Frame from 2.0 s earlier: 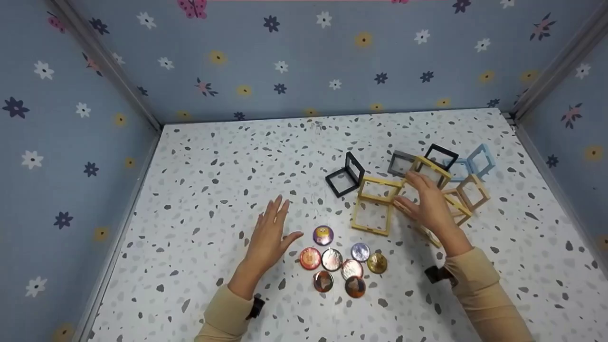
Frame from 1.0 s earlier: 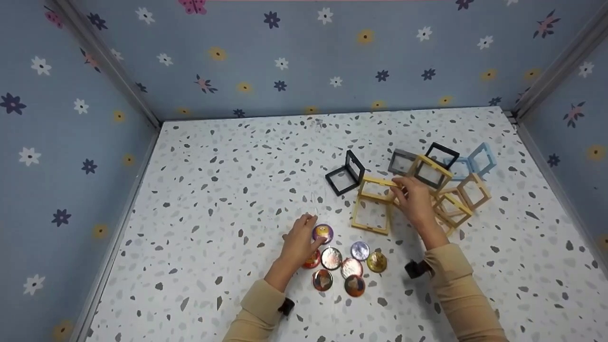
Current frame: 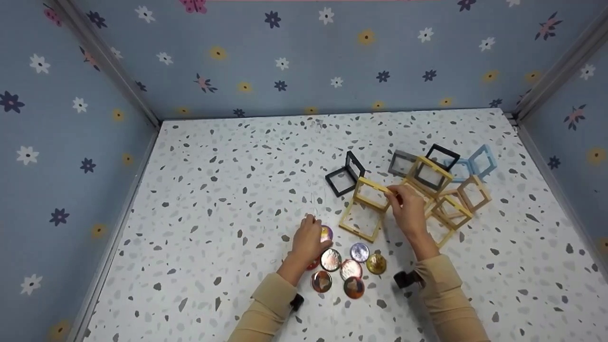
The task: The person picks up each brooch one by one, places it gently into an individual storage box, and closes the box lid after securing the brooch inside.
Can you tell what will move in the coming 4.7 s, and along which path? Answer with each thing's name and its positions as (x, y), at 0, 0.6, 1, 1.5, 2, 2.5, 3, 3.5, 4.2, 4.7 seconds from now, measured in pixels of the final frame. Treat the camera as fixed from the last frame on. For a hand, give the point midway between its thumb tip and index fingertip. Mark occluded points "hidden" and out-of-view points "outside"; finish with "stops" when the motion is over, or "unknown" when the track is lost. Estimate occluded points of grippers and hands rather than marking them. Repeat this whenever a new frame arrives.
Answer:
purple and yellow round brooch: (324, 235) (325, 234) (326, 233) (336, 228) (351, 220) (359, 217) stops
left hand: (319, 230) (319, 231) (320, 230) (331, 223) (346, 216) (353, 209) (356, 209) (358, 208) (346, 216) (339, 221)

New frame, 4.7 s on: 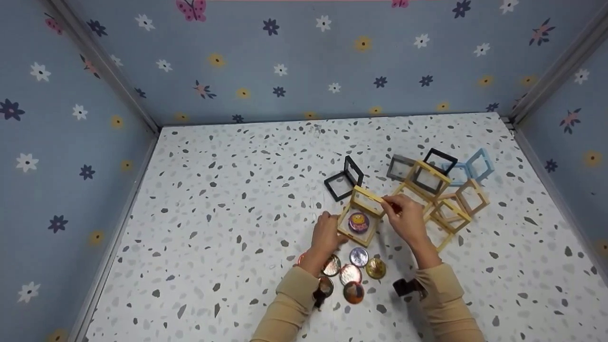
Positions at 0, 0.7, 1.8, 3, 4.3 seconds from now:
right hand: (374, 197) (366, 209) (353, 232) (352, 237) (366, 196)

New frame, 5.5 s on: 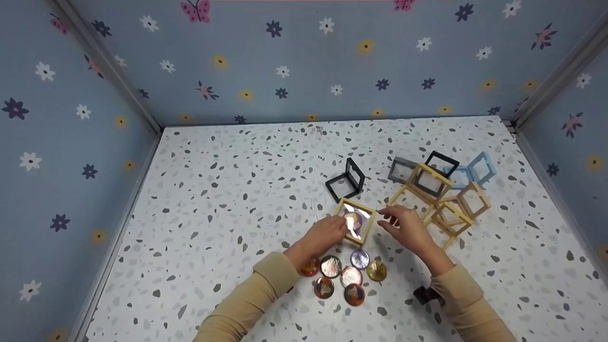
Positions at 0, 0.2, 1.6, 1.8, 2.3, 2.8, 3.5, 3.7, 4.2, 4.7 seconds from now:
yellow hinged display box: (354, 221) (343, 217) (263, 191) (254, 191) (242, 192) stops
purple and yellow round brooch: (353, 221) (342, 217) (263, 192) (255, 192) (243, 192) stops
left hand: (334, 225) (325, 222) (249, 195) (241, 194) (229, 196) (226, 197) (239, 192) (255, 188) (295, 177) (323, 165)
right hand: (371, 214) (371, 223) (369, 268) (369, 270) (366, 269) (366, 270) (363, 270) (362, 268) (359, 264) (359, 263)

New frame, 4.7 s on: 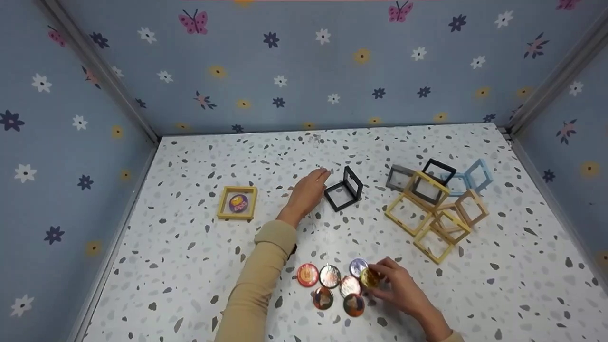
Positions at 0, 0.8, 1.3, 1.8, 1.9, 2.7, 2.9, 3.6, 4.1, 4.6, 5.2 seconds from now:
black hinged display box: (344, 189) (344, 189) (346, 192) (344, 194) (343, 195) (334, 204) (332, 207) (333, 215) (334, 225) stops
gold round brooch: (371, 276) (371, 275) (374, 274) (374, 272) (375, 271) (373, 259) (369, 254) (359, 235) (352, 228) (343, 227) (340, 229)
left hand: (321, 174) (341, 171) (344, 173) (340, 175) (338, 176) (327, 186) (324, 189) (324, 200) (328, 209) stops
right hand: (359, 273) (360, 271) (363, 271) (364, 269) (364, 267) (363, 255) (360, 249) (350, 231) (343, 224) (333, 225) (330, 226)

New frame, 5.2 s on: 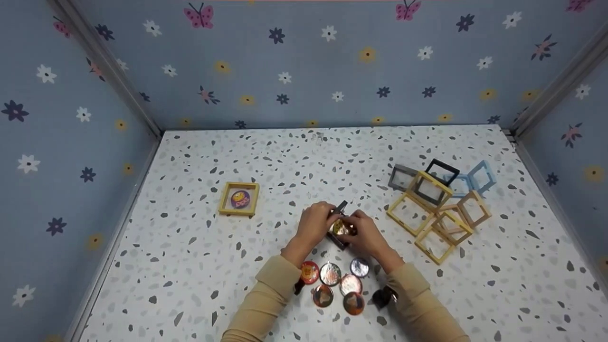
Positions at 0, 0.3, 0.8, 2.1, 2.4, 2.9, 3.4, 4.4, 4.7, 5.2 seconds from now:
black hinged display box: (338, 226) (339, 226) (340, 226) (342, 227) (344, 228) (345, 228) (343, 228) (340, 226) (336, 226) (327, 222)
gold round brooch: (341, 227) (341, 228) (341, 228) (341, 228) (341, 228) (341, 228) (341, 228) (341, 226) (336, 225) (327, 222)
left hand: (331, 208) (331, 208) (329, 206) (331, 213) (335, 217) (343, 229) (345, 234) (343, 231) (329, 233) (314, 231)
right hand: (331, 224) (332, 223) (343, 226) (347, 226) (347, 225) (348, 227) (348, 226) (347, 226) (350, 225) (364, 218)

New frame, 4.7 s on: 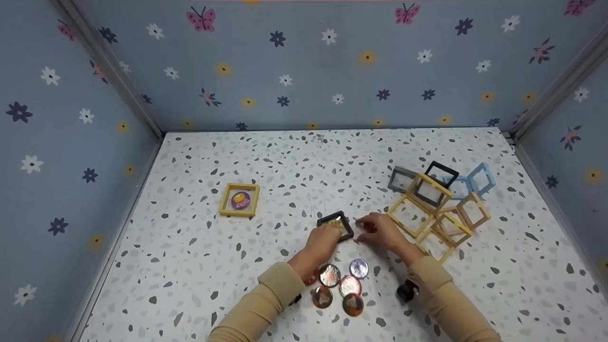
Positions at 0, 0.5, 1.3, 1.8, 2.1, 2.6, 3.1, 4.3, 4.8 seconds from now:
black hinged display box: (335, 227) (326, 223) (302, 211) (290, 205) (283, 202) (279, 200) stops
gold round brooch: (335, 226) (326, 223) (302, 210) (289, 204) (283, 201) (280, 199) stops
yellow hinged display box: (419, 205) (419, 205) (419, 205) (419, 205) (419, 205) (417, 206) (417, 206) (407, 210) (400, 212)
left hand: (329, 234) (314, 232) (293, 214) (279, 210) (271, 206) (264, 203) (272, 199) (306, 241) (305, 257)
right hand: (349, 226) (364, 220) (409, 201) (431, 189) (436, 187) (435, 187) (434, 186) (423, 191) (416, 195)

